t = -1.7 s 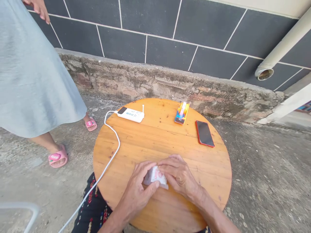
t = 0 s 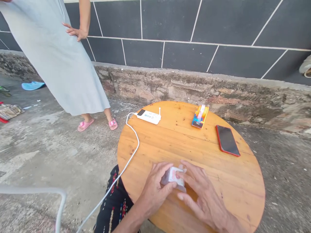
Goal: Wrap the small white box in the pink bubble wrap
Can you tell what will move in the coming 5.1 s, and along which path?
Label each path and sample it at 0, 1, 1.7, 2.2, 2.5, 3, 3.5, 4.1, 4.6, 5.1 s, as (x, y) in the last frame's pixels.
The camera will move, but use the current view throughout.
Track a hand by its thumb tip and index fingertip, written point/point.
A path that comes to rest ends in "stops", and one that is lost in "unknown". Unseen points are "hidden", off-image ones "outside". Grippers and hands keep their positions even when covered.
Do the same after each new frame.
small white box: (176, 177) (176, 177) (179, 172) (179, 171) (180, 171) (182, 168) stops
pink bubble wrap sheet: (174, 178) (173, 176) (177, 172) (176, 172) (177, 171) (180, 168) stops
left hand: (174, 183)/(175, 166) (169, 185)/(166, 161) (165, 176)/(167, 162) (167, 181)/(166, 160) (171, 178)/(170, 155) (172, 174)/(177, 149) (174, 174)/(177, 151) stops
right hand: (181, 192)/(177, 170) (179, 184)/(180, 162) (181, 179)/(183, 159) (181, 182)/(186, 160) (182, 179)/(185, 160) (184, 178)/(190, 158) (184, 178)/(188, 159) (184, 179)/(188, 159) stops

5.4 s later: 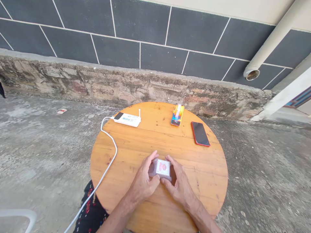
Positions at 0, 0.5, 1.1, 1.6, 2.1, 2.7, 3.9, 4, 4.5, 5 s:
small white box: (163, 168) (163, 168) (163, 169) (164, 169) (163, 170) (161, 168) (162, 172) (161, 174) (160, 175) (160, 176)
left hand: (155, 177)/(156, 152) (156, 176)/(157, 152) (154, 176)/(157, 153) (155, 176)/(157, 153) (154, 177)/(157, 153) (158, 175)/(158, 154) (159, 178)/(157, 151) (158, 180)/(156, 151) (159, 182)/(156, 151) (159, 172)/(160, 157)
right hand: (166, 178)/(168, 158) (166, 177)/(168, 157) (165, 177)/(168, 158) (165, 177)/(167, 157) (168, 178)/(173, 157) (167, 165)/(163, 165) (172, 149)/(172, 153) (172, 146)/(173, 150) (173, 132)/(175, 137) (176, 130)/(176, 133)

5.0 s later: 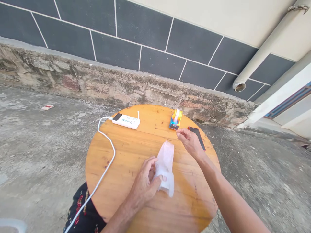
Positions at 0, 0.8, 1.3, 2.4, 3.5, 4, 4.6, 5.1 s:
small white box: (164, 179) (169, 176) (169, 176) (169, 176) (163, 170) (199, 166) stops
pink bubble wrap sheet: (165, 169) (167, 171) (166, 166) (164, 159) (161, 176) (160, 171) stops
left hand: (161, 175)/(161, 160) (159, 158)/(158, 150) (162, 146)/(159, 150) (152, 161)/(152, 150) (154, 203)/(157, 193) (153, 204)/(156, 191) (152, 198)/(155, 185) (151, 200)/(155, 186)
right hand: (177, 134)/(176, 137) (179, 158)/(180, 163) (186, 160)/(186, 166) (181, 163)/(174, 154) (166, 178)/(164, 159) (199, 170)/(199, 158) (178, 183)/(170, 182) (176, 180)/(169, 177)

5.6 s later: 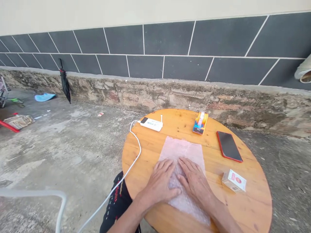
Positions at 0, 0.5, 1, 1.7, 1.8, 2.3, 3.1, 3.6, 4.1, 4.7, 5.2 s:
small white box: (234, 181) (234, 181) (234, 181) (234, 181) (234, 181) (234, 181) (232, 183) (182, 168) stops
left hand: (179, 192)/(179, 165) (178, 193)/(178, 166) (177, 192)/(178, 169) (177, 191)/(179, 171) (177, 191)/(178, 172) (176, 190)/(178, 172) (171, 180)/(174, 174) stops
right hand: (181, 174)/(178, 161) (192, 185)/(192, 171) (192, 187)/(194, 171) (207, 188)/(201, 180) (215, 192)/(207, 184) (237, 191)/(246, 177) (236, 190)/(239, 179) (188, 176)/(186, 162) (188, 178)/(186, 163) (188, 180)/(187, 163) (195, 191)/(191, 173)

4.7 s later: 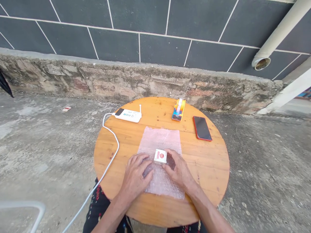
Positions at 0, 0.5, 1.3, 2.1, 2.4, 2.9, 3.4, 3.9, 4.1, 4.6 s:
pink bubble wrap sheet: (161, 161) (161, 161) (161, 161) (161, 158) (161, 161) (163, 153) (163, 151) (162, 150) stops
left hand: (150, 168)/(153, 163) (149, 168)/(153, 163) (147, 196)/(156, 182) (152, 180)/(159, 181) (149, 183)/(157, 185) (157, 161)/(160, 163) (160, 155)/(161, 159) (160, 153)/(160, 156) (160, 153)/(160, 156) (151, 151)/(152, 150)
right hand: (166, 165)/(164, 151) (171, 176)/(168, 160) (171, 197)/(167, 192) (172, 165)/(170, 154) (164, 162)/(159, 149) (172, 154)/(164, 148) (174, 158)/(172, 146) (178, 153)/(178, 143) (186, 152)/(182, 148) (166, 161)/(160, 158)

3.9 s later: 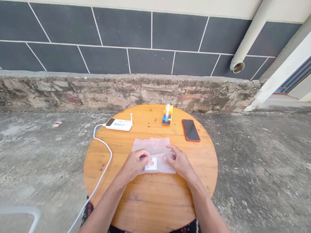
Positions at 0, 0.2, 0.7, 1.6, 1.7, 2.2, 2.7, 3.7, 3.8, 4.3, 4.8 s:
pink bubble wrap sheet: (153, 155) (152, 155) (150, 155) (145, 156) (146, 156) (149, 155) (150, 155) (154, 152) stops
left hand: (149, 158)/(150, 162) (149, 158)/(149, 161) (140, 158)/(142, 157) (129, 168)/(127, 167) (130, 168)/(126, 164) (131, 166)/(126, 161) (139, 162)/(138, 166) (144, 164)/(145, 164) (144, 164)/(146, 164) (145, 172)/(154, 168) (147, 171)/(156, 166)
right hand: (166, 156)/(167, 146) (172, 154)/(168, 150) (155, 165)/(149, 163) (155, 164)/(148, 162) (155, 165)/(148, 162) (153, 166)/(148, 163) (152, 168)/(148, 163) (152, 168)/(147, 164) (152, 168)/(147, 164) (154, 167)/(150, 160) (155, 169)/(151, 158)

